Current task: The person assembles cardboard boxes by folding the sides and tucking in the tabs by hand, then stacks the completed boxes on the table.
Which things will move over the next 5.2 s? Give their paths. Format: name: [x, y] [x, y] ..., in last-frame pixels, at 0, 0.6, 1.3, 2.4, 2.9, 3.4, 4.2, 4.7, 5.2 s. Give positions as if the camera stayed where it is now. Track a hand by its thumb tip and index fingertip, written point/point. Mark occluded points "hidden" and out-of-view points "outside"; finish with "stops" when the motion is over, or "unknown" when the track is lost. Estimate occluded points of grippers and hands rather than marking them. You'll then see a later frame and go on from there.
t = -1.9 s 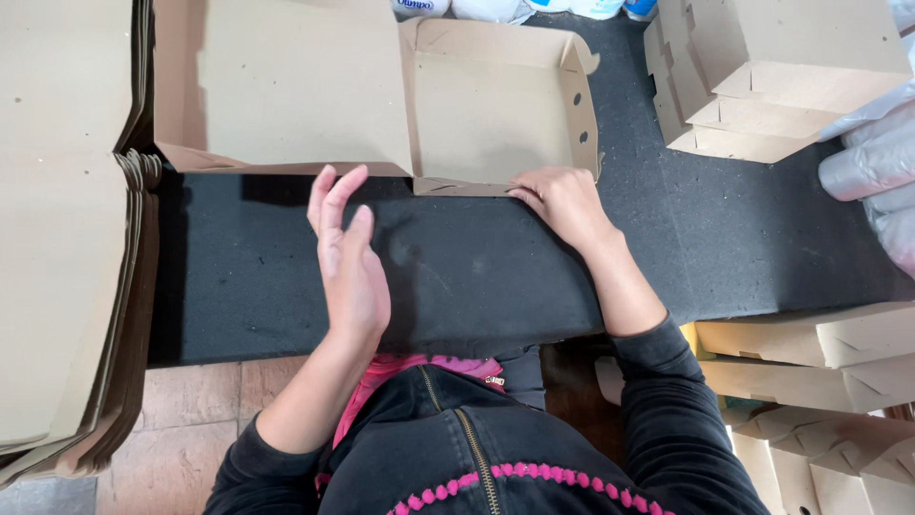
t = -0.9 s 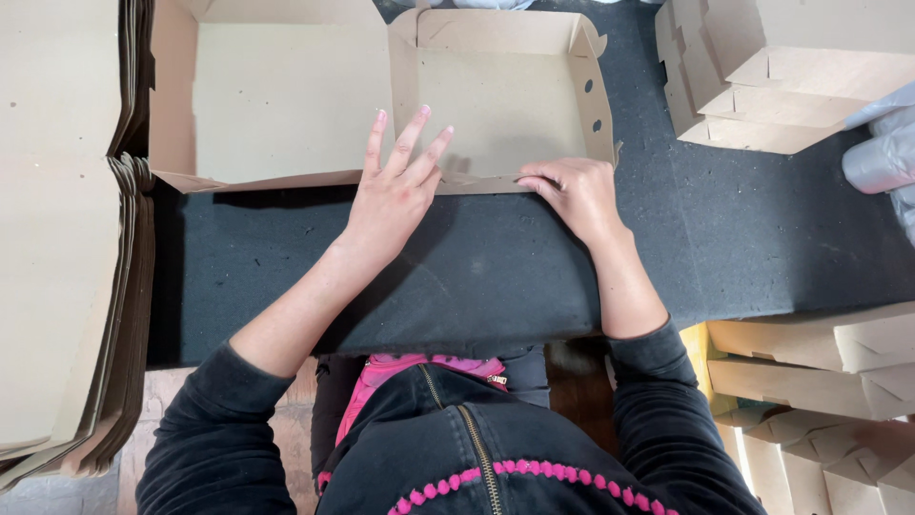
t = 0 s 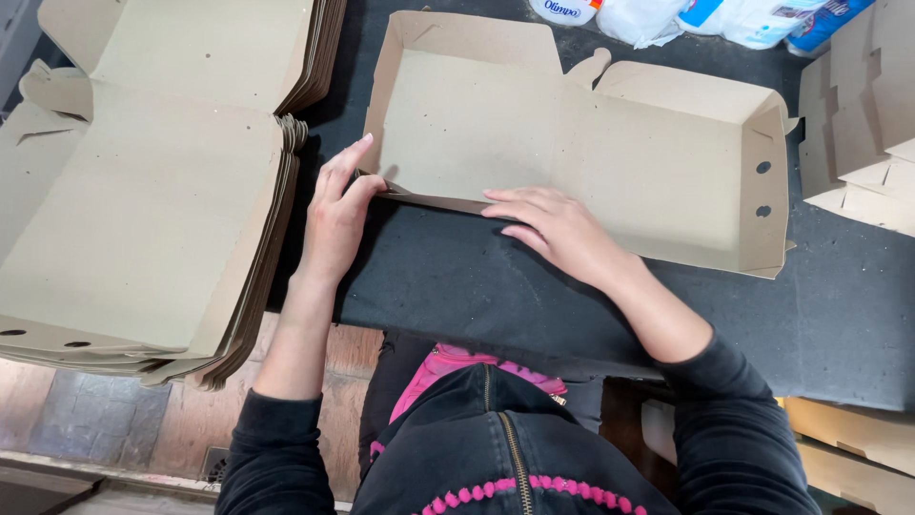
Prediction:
brown cardboard clamshell box: [579, 153] [571, 152] [572, 150] hidden hidden outside [201, 92] [216, 111] [229, 120]
left hand: [374, 183]/[380, 186] [363, 185]/[374, 193] [345, 172]/[341, 155] [334, 174]/[305, 118] [425, 195]/[433, 178] [21, 319]/[12, 251] [29, 343]/[58, 336] [36, 371]/[95, 333] [33, 370]/[112, 340]
right hand: [505, 227]/[486, 213] [490, 209]/[463, 198] [488, 120]/[484, 91] unknown

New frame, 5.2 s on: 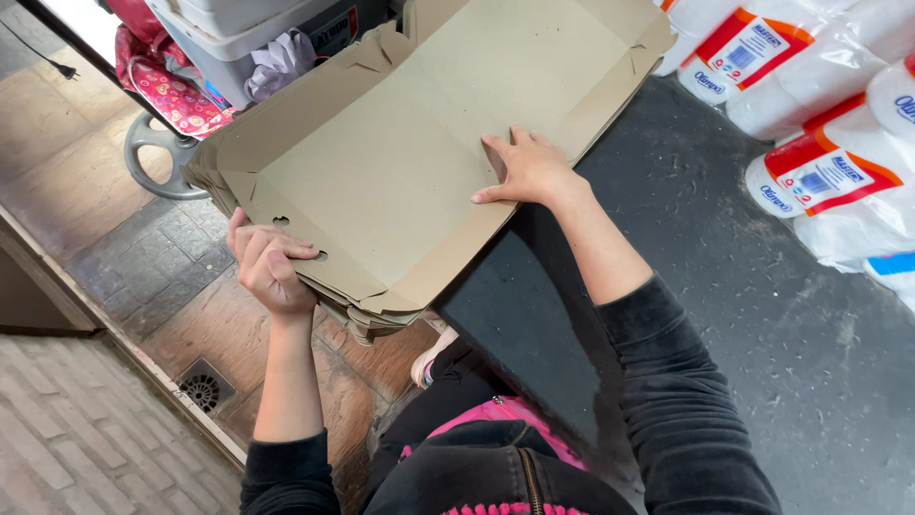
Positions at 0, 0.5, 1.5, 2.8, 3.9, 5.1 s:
brown cardboard clamshell box: [446, 129] [452, 102] stops
brown cardboard clamshell box: outside outside outside [854, 334] [844, 325] [869, 329]
left hand: [271, 256]/[314, 260] [395, 363]/[427, 329] [694, 490]/[705, 492] [891, 439]/outside [855, 367]/outside [853, 353]/[887, 289]
right hand: [474, 200]/[486, 139] [602, 282]/[604, 233] outside outside outside outside

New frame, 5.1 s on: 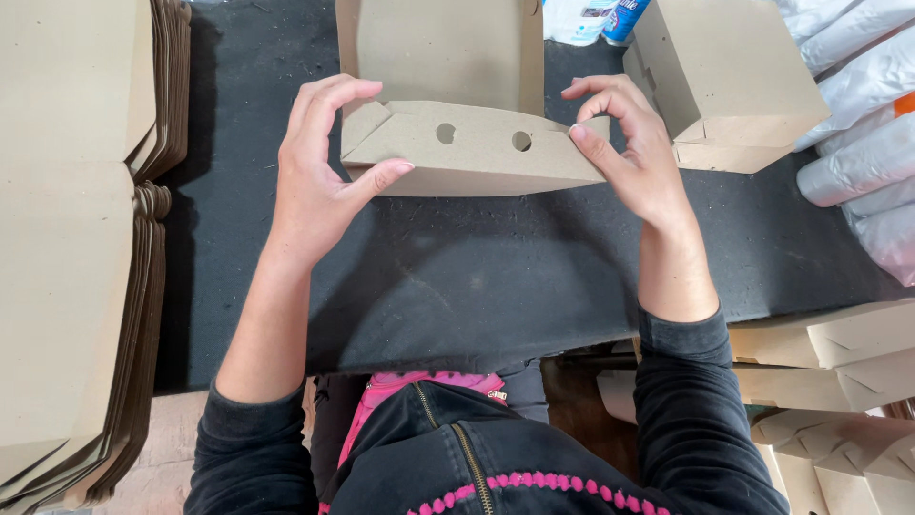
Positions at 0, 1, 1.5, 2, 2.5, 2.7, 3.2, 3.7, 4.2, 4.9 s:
brown cardboard clamshell box: [457, 114] [457, 120] [458, 124] [458, 127] [447, 174] [446, 175] [498, 143] [471, 132] stops
left hand: [411, 159]/[377, 90] [382, 151]/[371, 104] [380, 128]/[370, 148] [367, 138]/[345, 146] [390, 327]/[401, 301] [367, 337]/[371, 329] [400, 249]/[401, 193] [411, 208]/[417, 192] [427, 203]/[428, 204] [417, 210]/[433, 194]
right hand: [574, 124]/[579, 133] [584, 148]/[615, 124] [584, 154]/[614, 131] [586, 170]/[606, 126] [552, 88]/[542, 97] [553, 94]/[541, 107] [628, 163]/[612, 156] [564, 199]/[539, 195] [456, 242]/[453, 211] [454, 212]/[451, 221]

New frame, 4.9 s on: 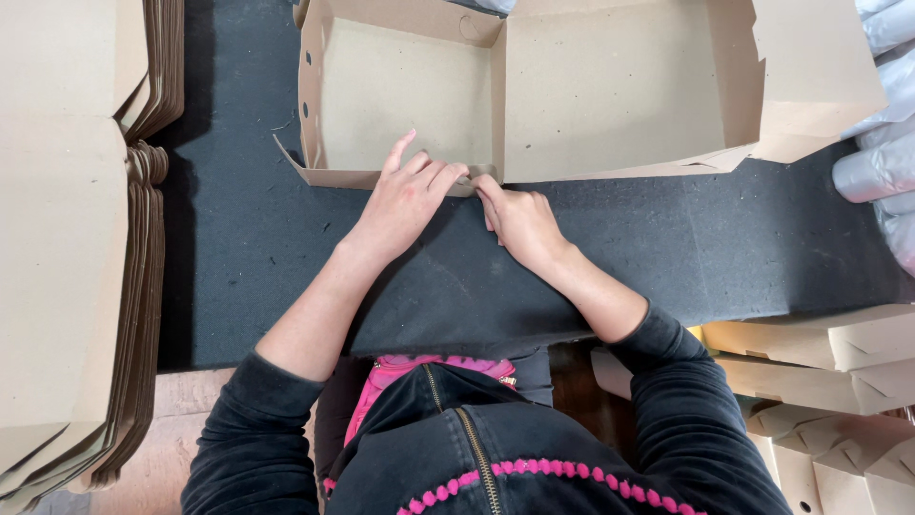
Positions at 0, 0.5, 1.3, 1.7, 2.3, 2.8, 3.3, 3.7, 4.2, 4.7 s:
brown cardboard clamshell box: [508, 97] [513, 99] [417, 103] [408, 102] [406, 104] [409, 103] [413, 103] [408, 98] [432, 90] [476, 75]
left hand: [439, 187]/[459, 172] [429, 178]/[448, 163] [476, 222]/[479, 202] [475, 196]/[494, 177] [483, 202]/[497, 177] [489, 209]/[497, 194] [542, 62]/[531, 56] [511, 32]/[501, 15] unknown
right hand: [482, 192]/[476, 201] [511, 196]/[499, 185] [531, 175]/[523, 160] [598, 169]/[592, 168] [587, 176]/[583, 174] [635, 137]/[627, 162] [640, 143]/[660, 118] [706, 124]/[731, 98] [764, 133]/[808, 112] [489, 263]/[508, 134]

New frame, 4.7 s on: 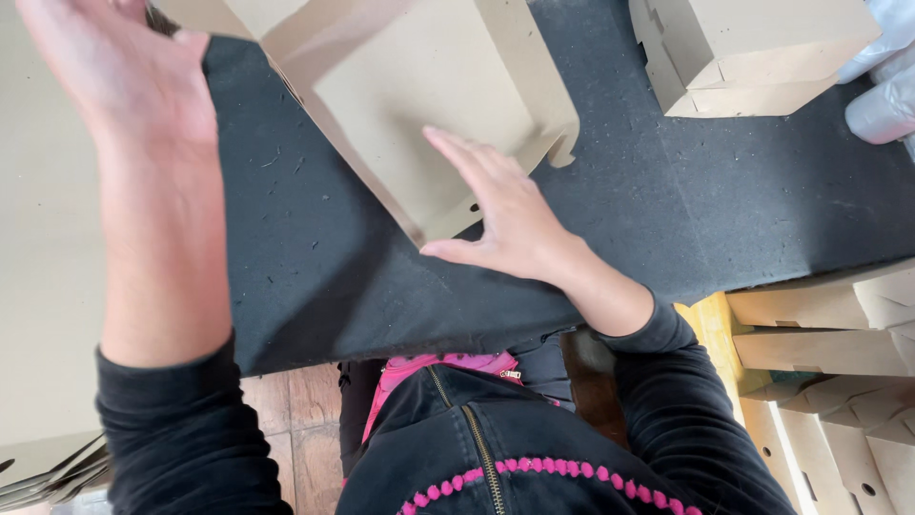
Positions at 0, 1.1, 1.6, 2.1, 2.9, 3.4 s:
brown cardboard clamshell box: [386, 86] [401, 96] [404, 89] [434, 105] [414, 112] [409, 111]
left hand: outside [432, 151]/[434, 158] [458, 154]/[451, 156] [390, 202]/[375, 183] [264, 194]/[253, 189] [197, 178]/[217, 194]
right hand: [422, 252]/[427, 133] [525, 159]/[531, 147] [520, 160]/[527, 154] [575, 156]/[577, 150] [365, 183]/[330, 176] [373, 171]/[336, 168]

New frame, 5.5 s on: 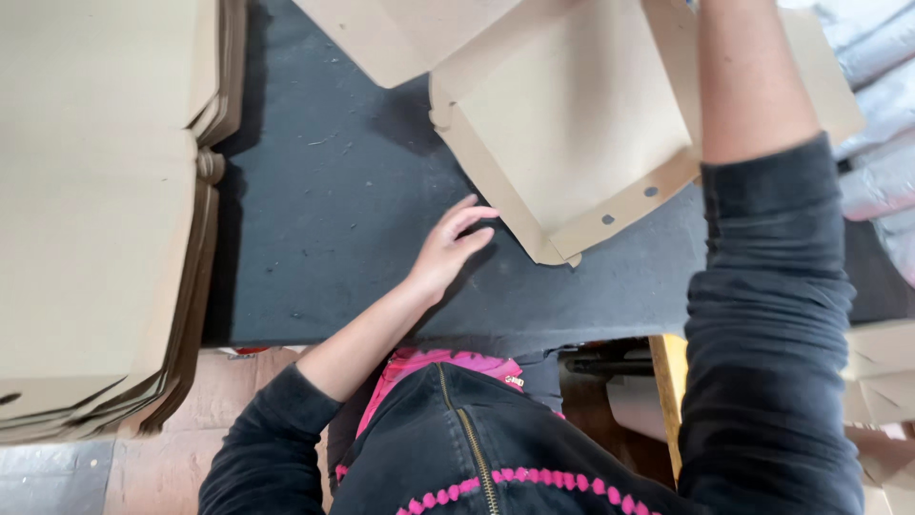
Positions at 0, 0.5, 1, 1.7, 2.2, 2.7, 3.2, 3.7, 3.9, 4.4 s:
brown cardboard clamshell box: hidden hidden [108, 194] [38, 173] [14, 185] [12, 169] [33, 171] [139, 118] hidden hidden
left hand: [488, 227]/[492, 210] [316, 182]/[314, 145] outside outside outside outside outside [364, 352]/[387, 331] [513, 342]/[528, 324] [557, 338]/[578, 301]

